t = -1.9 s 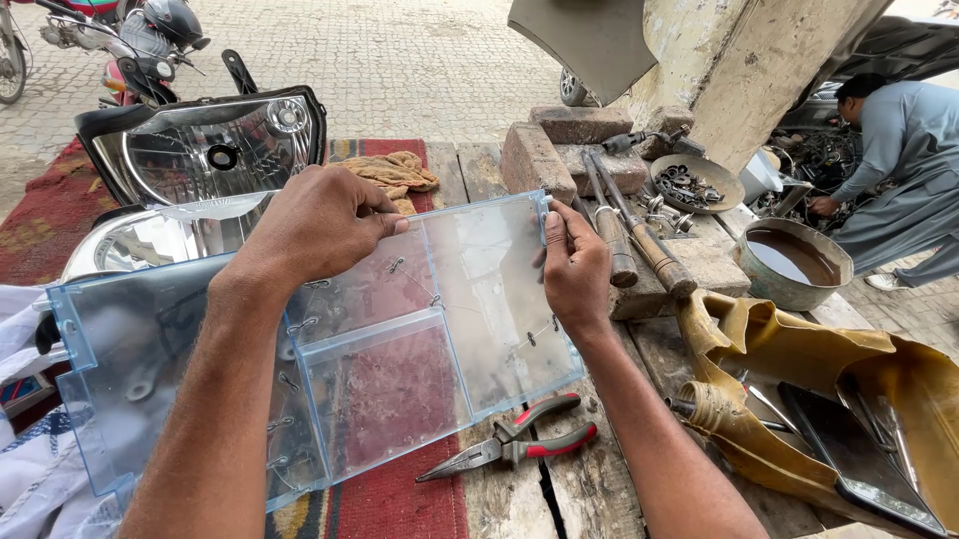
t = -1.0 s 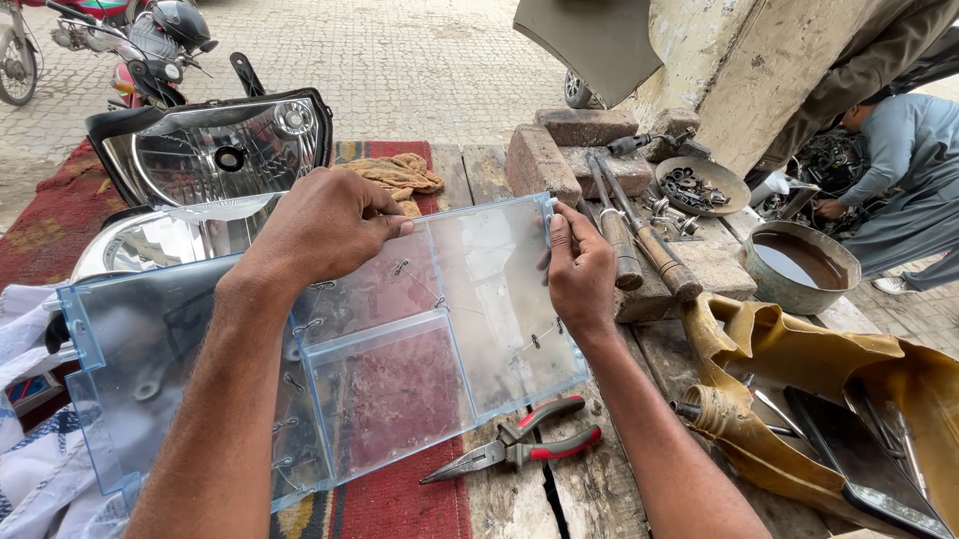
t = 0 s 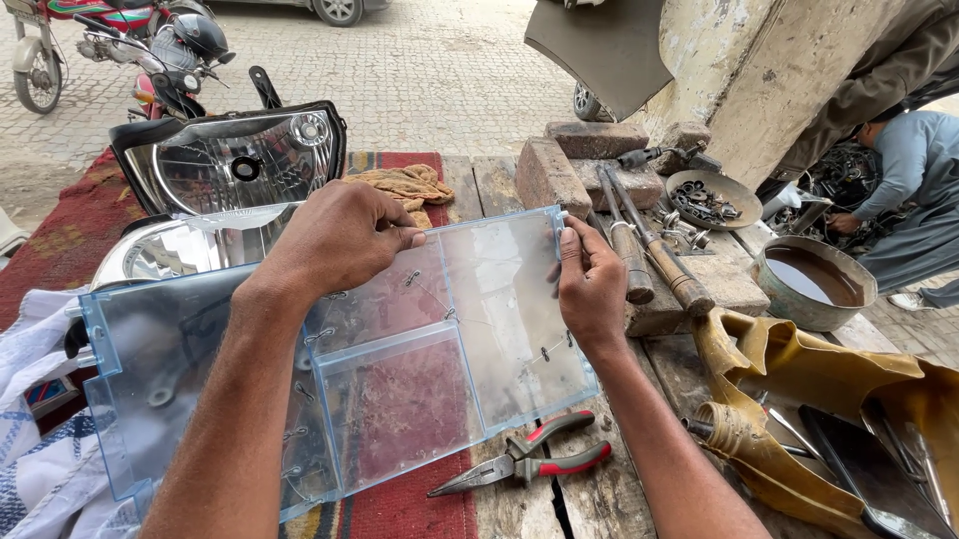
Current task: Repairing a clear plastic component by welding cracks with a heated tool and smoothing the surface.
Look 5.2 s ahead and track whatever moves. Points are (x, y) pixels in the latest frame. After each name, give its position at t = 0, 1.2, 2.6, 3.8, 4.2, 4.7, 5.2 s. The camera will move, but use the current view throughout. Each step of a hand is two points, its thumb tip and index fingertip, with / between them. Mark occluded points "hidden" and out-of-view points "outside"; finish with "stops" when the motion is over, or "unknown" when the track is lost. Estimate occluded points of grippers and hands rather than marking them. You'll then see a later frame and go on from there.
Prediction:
clear blue-tinted plastic panel: (345, 364) (348, 364) (348, 365) (344, 364) (323, 288) (488, 156) (505, 197)
left hand: (413, 232)/(422, 229) (414, 232)/(422, 232) (415, 231)/(421, 229) (416, 240)/(420, 241) (351, 129)/(350, 120) (240, 49)/(284, 58) (355, 135)/(355, 99)
right hand: (572, 233)/(562, 224) (571, 230)/(559, 220) (571, 230)/(560, 221) (573, 227)/(562, 217) (634, 136)/(637, 133) (594, 60)/(547, 70) outside

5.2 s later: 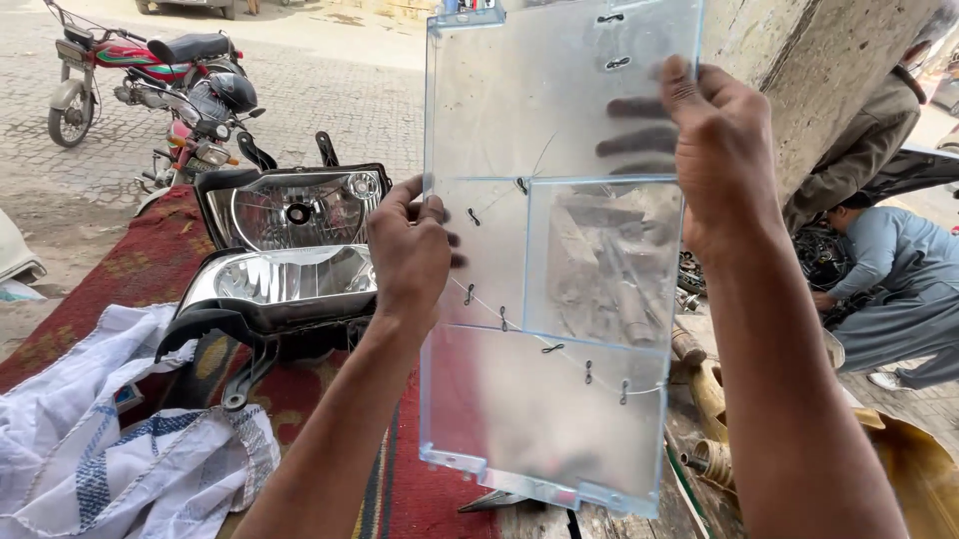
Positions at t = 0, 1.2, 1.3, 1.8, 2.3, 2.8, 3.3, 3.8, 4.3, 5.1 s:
clear blue-tinted plastic panel: (551, 255) (582, 321) (578, 324) (521, 361) (460, 375) (470, 351) (469, 350) (481, 355) stops
long metal heating iron with wooden handle: (664, 309) (664, 309) (664, 309) (664, 309) (664, 309) (674, 321) (659, 273) (643, 218) (554, 344) (524, 331)
left hand: (432, 199)/(430, 172) (440, 243)/(448, 239) (441, 258)/(444, 248) (415, 255)/(408, 237) (344, 266)/(349, 258) (373, 262)/(375, 253) (364, 272)/(374, 257) (355, 281)/(374, 268) (350, 288)/(371, 269) (351, 291)/(371, 273)
right hand: (665, 51)/(640, 78) (434, 255)/(431, 274) (431, 261)/(428, 282) (398, 258)/(383, 255) (621, 235)/(634, 249) (644, 291)/(668, 300) unknown

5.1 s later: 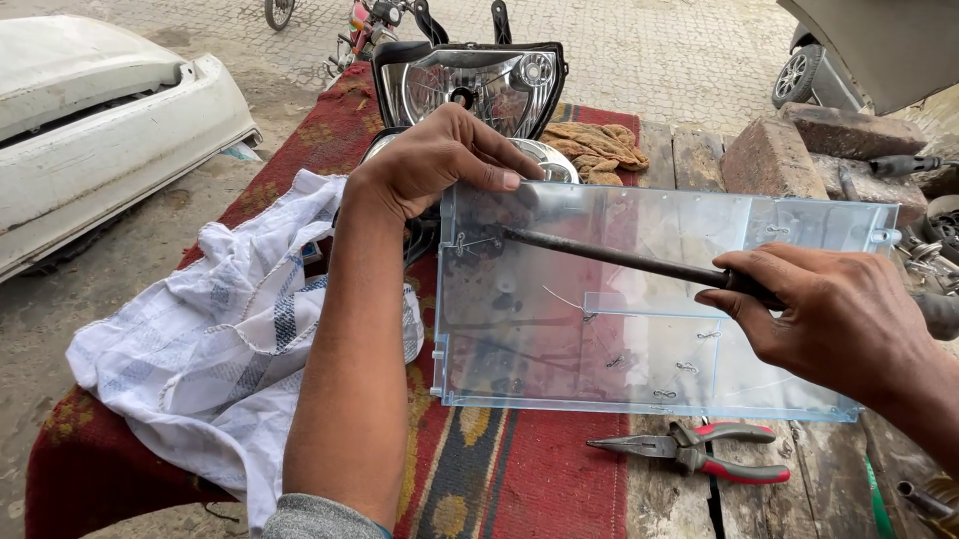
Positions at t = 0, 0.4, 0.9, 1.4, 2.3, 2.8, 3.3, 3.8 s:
long metal heating iron with wooden handle: (731, 280) (724, 285) (729, 285) (724, 288) stops
right hand: (710, 298)/(723, 266) (704, 298)/(715, 268) (711, 298)/(721, 272) (706, 304)/(714, 281) stops

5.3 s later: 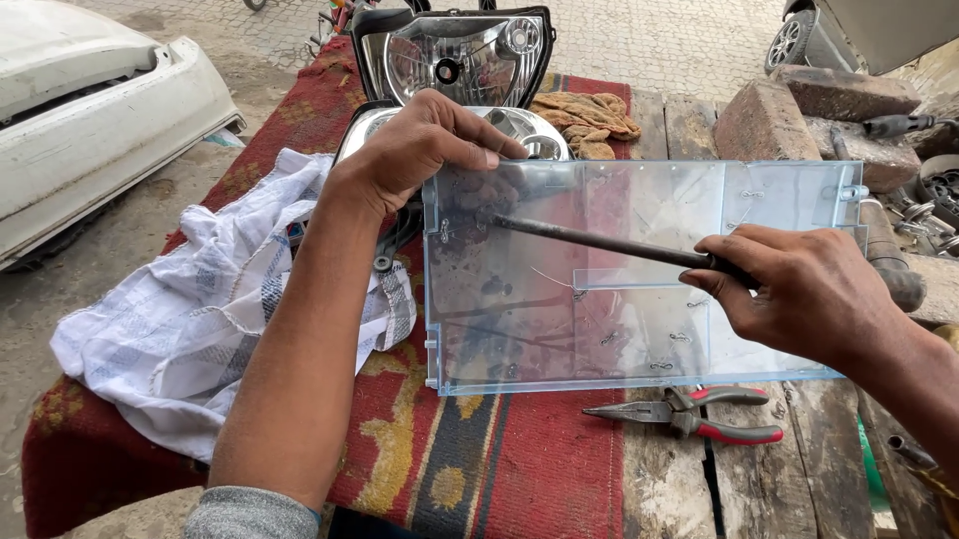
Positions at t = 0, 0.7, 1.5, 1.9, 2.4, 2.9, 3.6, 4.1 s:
long metal heating iron with wooden handle: (710, 262) (702, 264) (677, 284) (674, 283) (677, 287) stops
right hand: (693, 276)/(701, 258) (684, 284)/(691, 265) (656, 302)/(662, 278) (654, 302)/(663, 274) (656, 305)/(669, 281) (654, 312)/(669, 287) stops

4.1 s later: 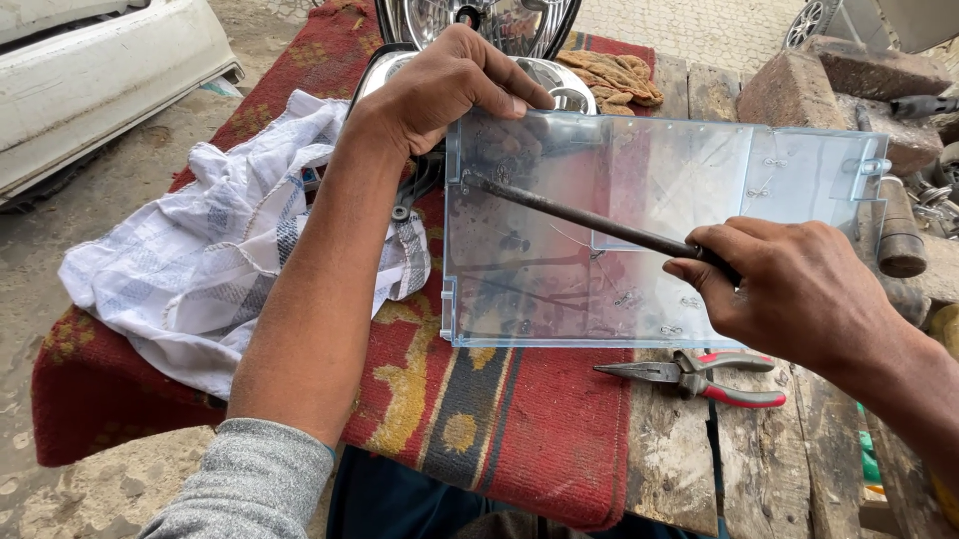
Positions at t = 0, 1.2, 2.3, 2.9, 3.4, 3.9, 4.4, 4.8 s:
right hand: (678, 269)/(694, 253) (679, 263)/(695, 246) (682, 260)/(695, 239) (684, 259)/(708, 238) (684, 261)/(707, 243) (683, 271)/(699, 252) (685, 272)/(705, 251) (685, 279)/(702, 264)

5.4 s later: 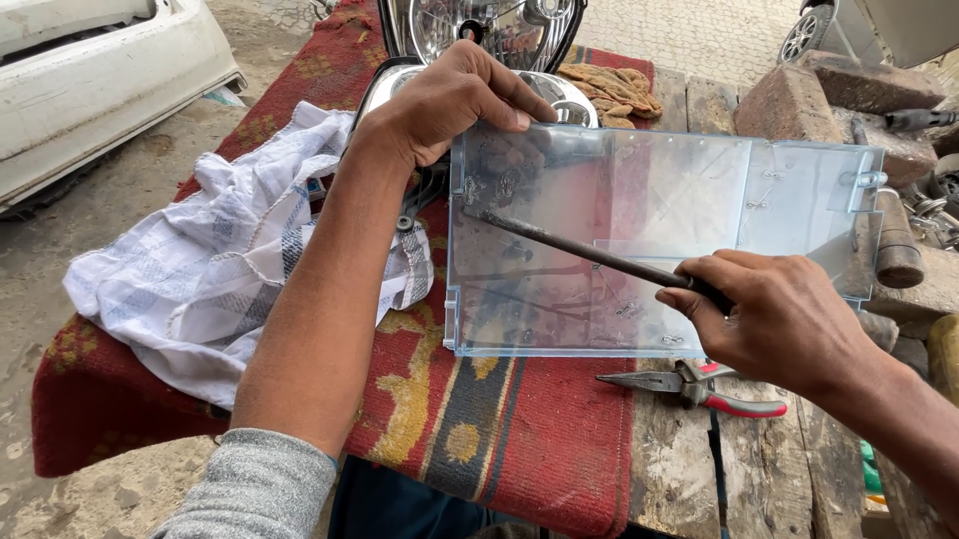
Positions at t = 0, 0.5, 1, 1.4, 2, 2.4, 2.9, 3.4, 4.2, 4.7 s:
long metal heating iron with wooden handle: (692, 283) (687, 278) (695, 261) (684, 272) (708, 250) (721, 254) (713, 267) (692, 269) (712, 272) (900, 205)
right hand: (669, 300)/(680, 286) (670, 293)/(681, 277) (674, 277)/(688, 253) (665, 291)/(676, 286) (684, 270)/(701, 246) (696, 270)/(711, 259) (698, 282)/(712, 267) (674, 284)/(690, 268) (697, 286)/(711, 271) (875, 211)/(895, 194)

